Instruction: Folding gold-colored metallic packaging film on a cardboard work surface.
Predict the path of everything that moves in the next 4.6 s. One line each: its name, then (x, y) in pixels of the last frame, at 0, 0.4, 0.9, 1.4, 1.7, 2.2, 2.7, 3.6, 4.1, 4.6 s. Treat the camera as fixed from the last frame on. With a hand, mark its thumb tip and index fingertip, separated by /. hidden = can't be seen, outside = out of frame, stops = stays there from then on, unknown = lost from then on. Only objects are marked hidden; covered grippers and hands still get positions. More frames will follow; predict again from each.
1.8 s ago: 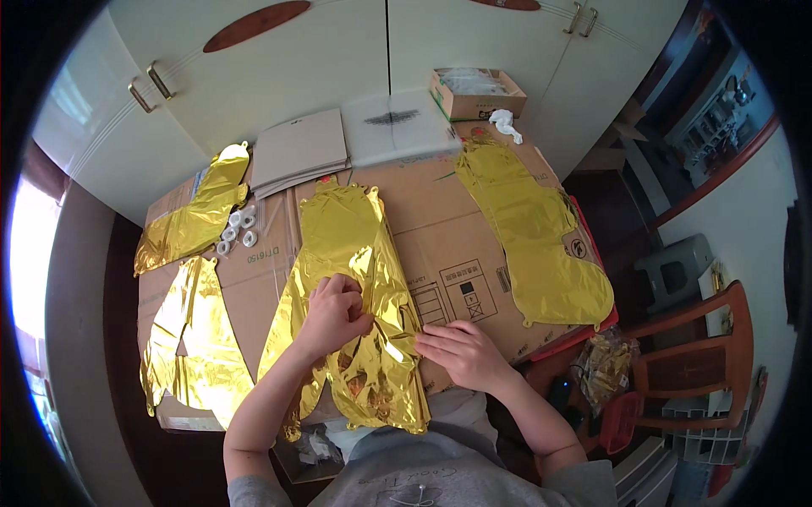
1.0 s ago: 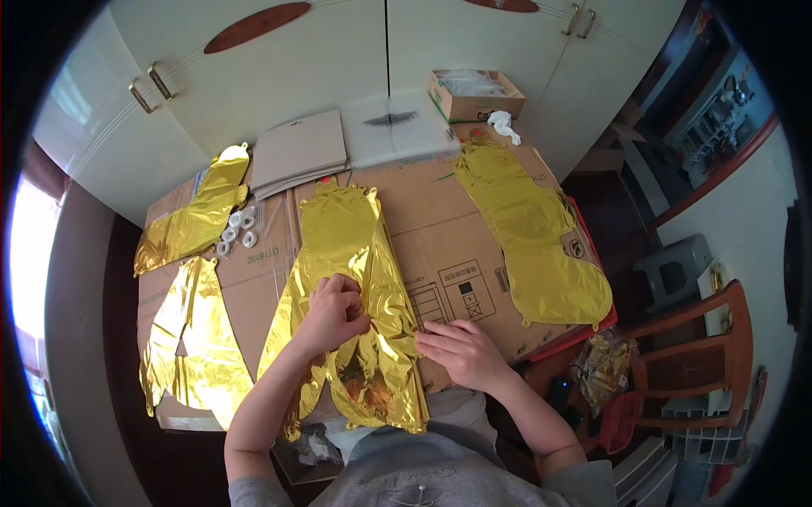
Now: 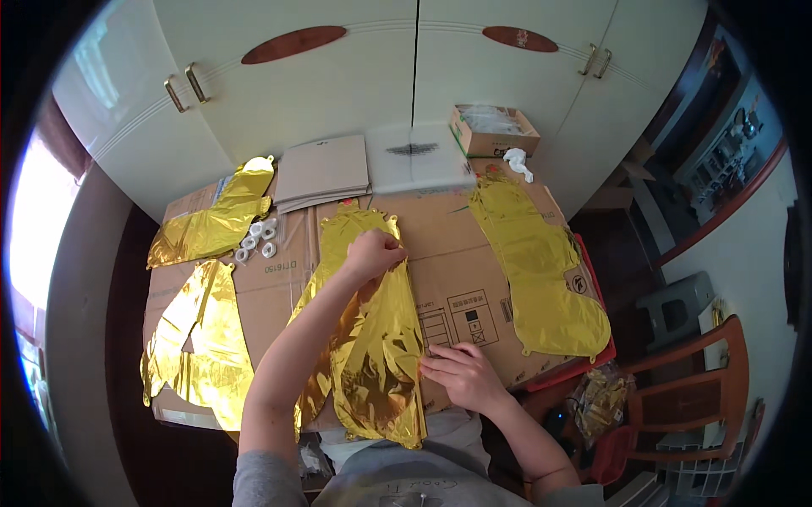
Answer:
left hand: (406, 255)/(393, 257) (402, 248)/(391, 249) (392, 264)/(378, 263) (383, 266)/(379, 256) (424, 347)/(431, 314) (420, 366)/(417, 319) (421, 314)/(403, 266) (413, 307)/(394, 231) unknown
right hand: (440, 373)/(424, 369) (438, 376)/(424, 369) (439, 373)/(425, 369) (440, 373)/(425, 370) (439, 375)/(425, 370) (440, 376)/(425, 370) (441, 375)/(426, 370) (446, 372)/(430, 369) (431, 336)/(414, 331) (442, 328)/(420, 320)

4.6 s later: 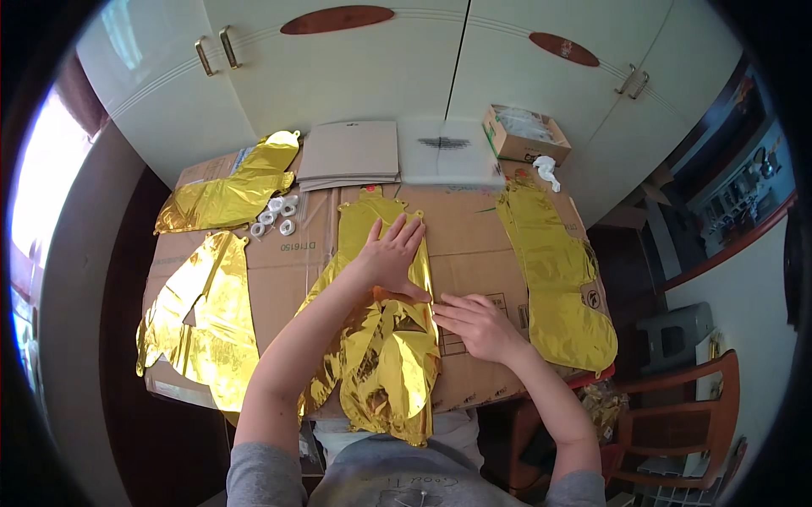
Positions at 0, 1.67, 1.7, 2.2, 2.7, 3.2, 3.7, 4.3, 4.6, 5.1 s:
right hand: (456, 327)/(436, 317) (452, 355)/(435, 347) (449, 349)/(432, 340) (453, 348)/(442, 342) (443, 250)/(426, 249) (459, 273)/(434, 279) (451, 285)/(428, 287) (462, 325)/(438, 327) (466, 332)/(438, 335) (463, 349)/(437, 351)

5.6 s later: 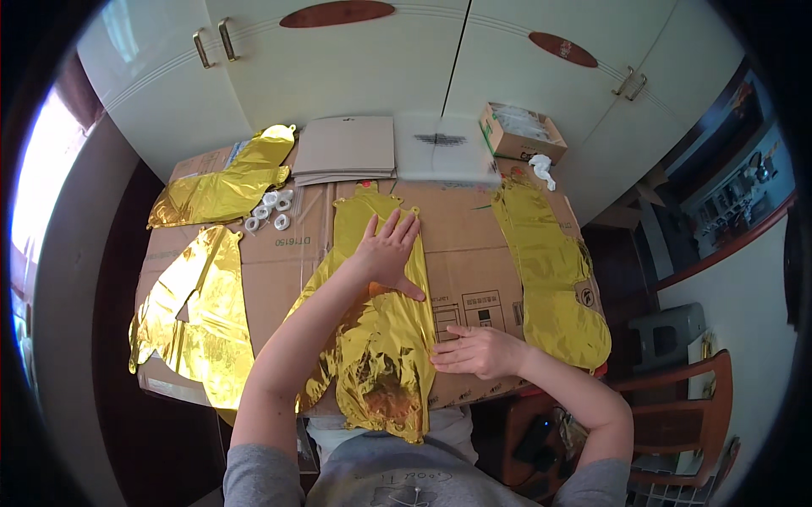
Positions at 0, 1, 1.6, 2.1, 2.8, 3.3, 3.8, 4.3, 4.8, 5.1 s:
right hand: (463, 365)/(437, 368) (450, 362)/(435, 353) (445, 346)/(434, 337) (446, 373)/(444, 367) (446, 371)/(441, 368) (447, 316)/(442, 290) (419, 308)/(429, 268) (420, 305)/(433, 264) (426, 310)/(427, 272) (421, 315)/(422, 274)

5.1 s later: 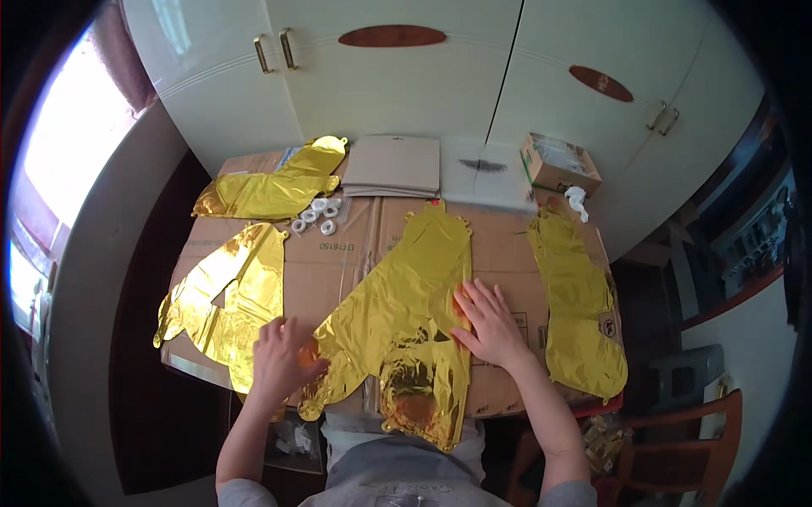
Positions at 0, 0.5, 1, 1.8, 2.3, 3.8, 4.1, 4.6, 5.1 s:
gold foil balloon: (411, 317) (416, 318) (416, 315) (417, 316) (420, 316) (443, 321) stops
left hand: (321, 363)/(292, 321) (315, 383)/(296, 361) (359, 378)/(349, 337) (331, 369)/(300, 329) (328, 368)/(315, 365) (427, 350)/(420, 324) (409, 323)/(407, 275) (411, 320)/(408, 267) unknown
right hand: (452, 330)/(457, 291) (444, 341)/(445, 302) (394, 384)/(380, 368) (394, 358)/(393, 340) (399, 321)/(403, 306) (448, 320)/(450, 307) (448, 326)/(444, 321) stops

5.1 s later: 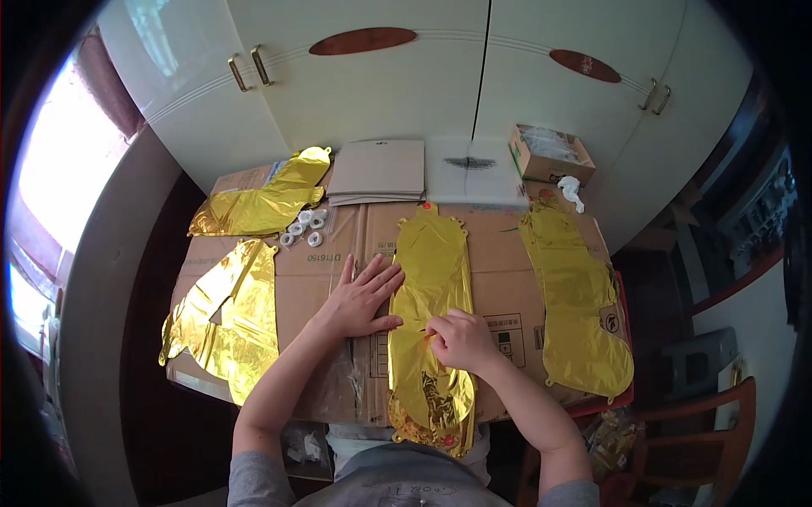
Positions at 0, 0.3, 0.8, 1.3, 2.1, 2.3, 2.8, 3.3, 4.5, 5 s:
right hand: (439, 334)/(435, 332) (438, 334)/(436, 331) (441, 333)/(437, 332) (440, 333)/(438, 333) (439, 333)/(438, 333) (439, 333)/(438, 333) (437, 334)/(436, 334) (435, 333)/(431, 328) (415, 363)/(403, 345) (412, 376)/(397, 346)

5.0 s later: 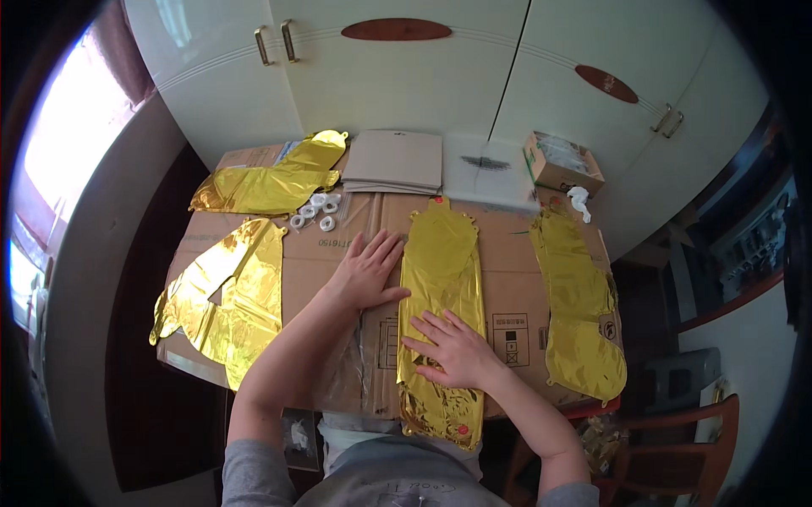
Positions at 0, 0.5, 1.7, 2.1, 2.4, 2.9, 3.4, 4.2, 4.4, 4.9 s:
left hand: (406, 294)/(399, 240) (409, 316)/(417, 272) (403, 350)/(396, 296) (396, 343)/(394, 294) (398, 348)/(394, 295) (406, 364)/(414, 312) (411, 371)/(417, 316) (392, 391)/(404, 319) (390, 396)/(401, 318) (397, 373)/(395, 311)
right hand: (418, 369)/(404, 338) (419, 373)/(400, 356) (462, 302)/(459, 279) (458, 312)/(458, 284) (461, 321)/(460, 290) (461, 326)/(463, 293) (440, 369)/(426, 348) stops

